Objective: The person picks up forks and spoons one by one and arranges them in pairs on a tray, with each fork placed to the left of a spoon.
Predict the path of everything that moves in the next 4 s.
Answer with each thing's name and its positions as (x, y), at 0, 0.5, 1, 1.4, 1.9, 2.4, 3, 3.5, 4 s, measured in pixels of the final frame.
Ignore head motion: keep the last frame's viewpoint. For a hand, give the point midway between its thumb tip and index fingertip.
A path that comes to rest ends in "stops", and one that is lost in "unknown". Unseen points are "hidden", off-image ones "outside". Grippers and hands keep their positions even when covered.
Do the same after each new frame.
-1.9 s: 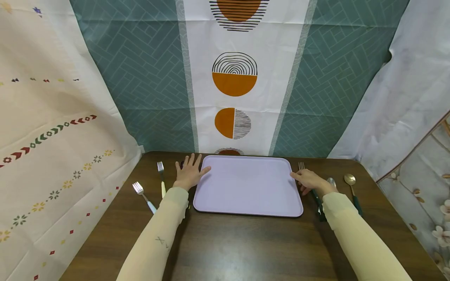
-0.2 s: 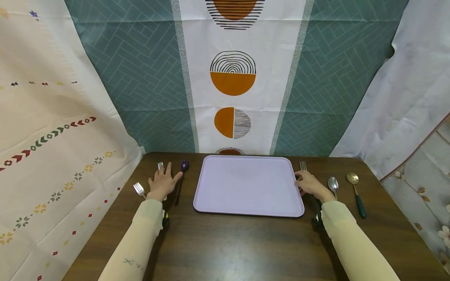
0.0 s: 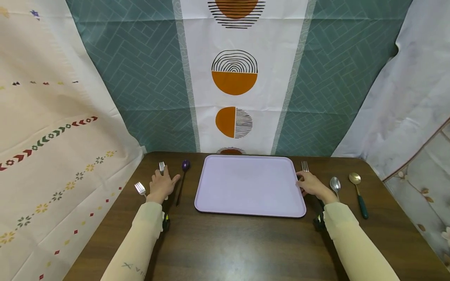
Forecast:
fork with pale yellow handle: (164, 181) (164, 181) (164, 181) (164, 182) (164, 181) (164, 182) (167, 179) (179, 173) (190, 173)
left hand: (168, 171) (160, 177) (162, 179) (162, 179) (162, 179) (164, 179) (165, 175) (178, 169) (190, 169)

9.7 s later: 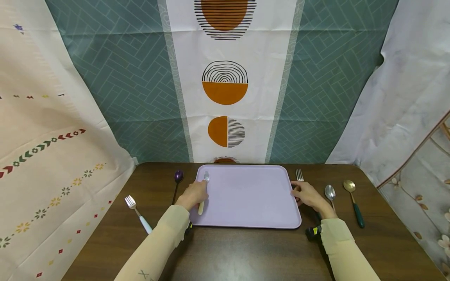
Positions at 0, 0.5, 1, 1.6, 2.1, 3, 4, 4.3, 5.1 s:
left hand: (203, 191) (204, 189) (204, 189) (203, 190) (204, 189) (201, 193) (189, 181) (181, 180) (176, 186)

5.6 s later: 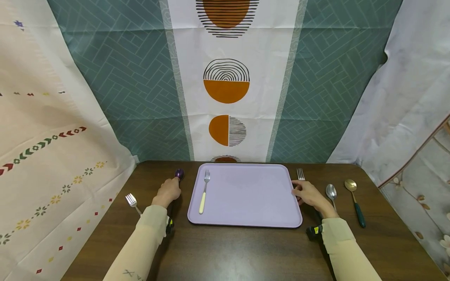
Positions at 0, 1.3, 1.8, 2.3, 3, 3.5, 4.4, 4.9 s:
long purple spoon: (175, 191) (177, 187) (188, 183) (195, 183) (206, 186) (211, 186) (214, 189) (214, 188)
left hand: (176, 186) (179, 180) (188, 176) (197, 175) (207, 177) (211, 178) (213, 182) (213, 182)

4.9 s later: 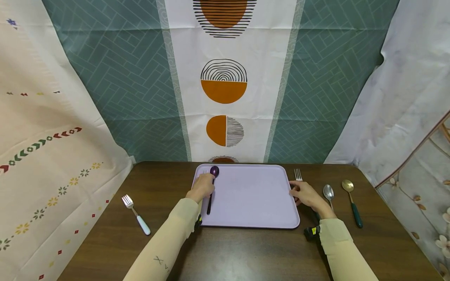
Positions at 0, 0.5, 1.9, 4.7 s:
left hand: (211, 183) (210, 186) (191, 176) unknown

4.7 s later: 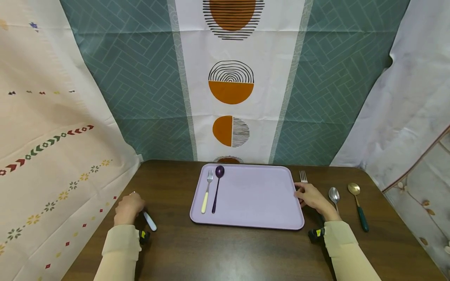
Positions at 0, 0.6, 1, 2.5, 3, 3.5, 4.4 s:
fork with light blue handle: hidden (145, 210) hidden (180, 192) (191, 188) (202, 186) (223, 188)

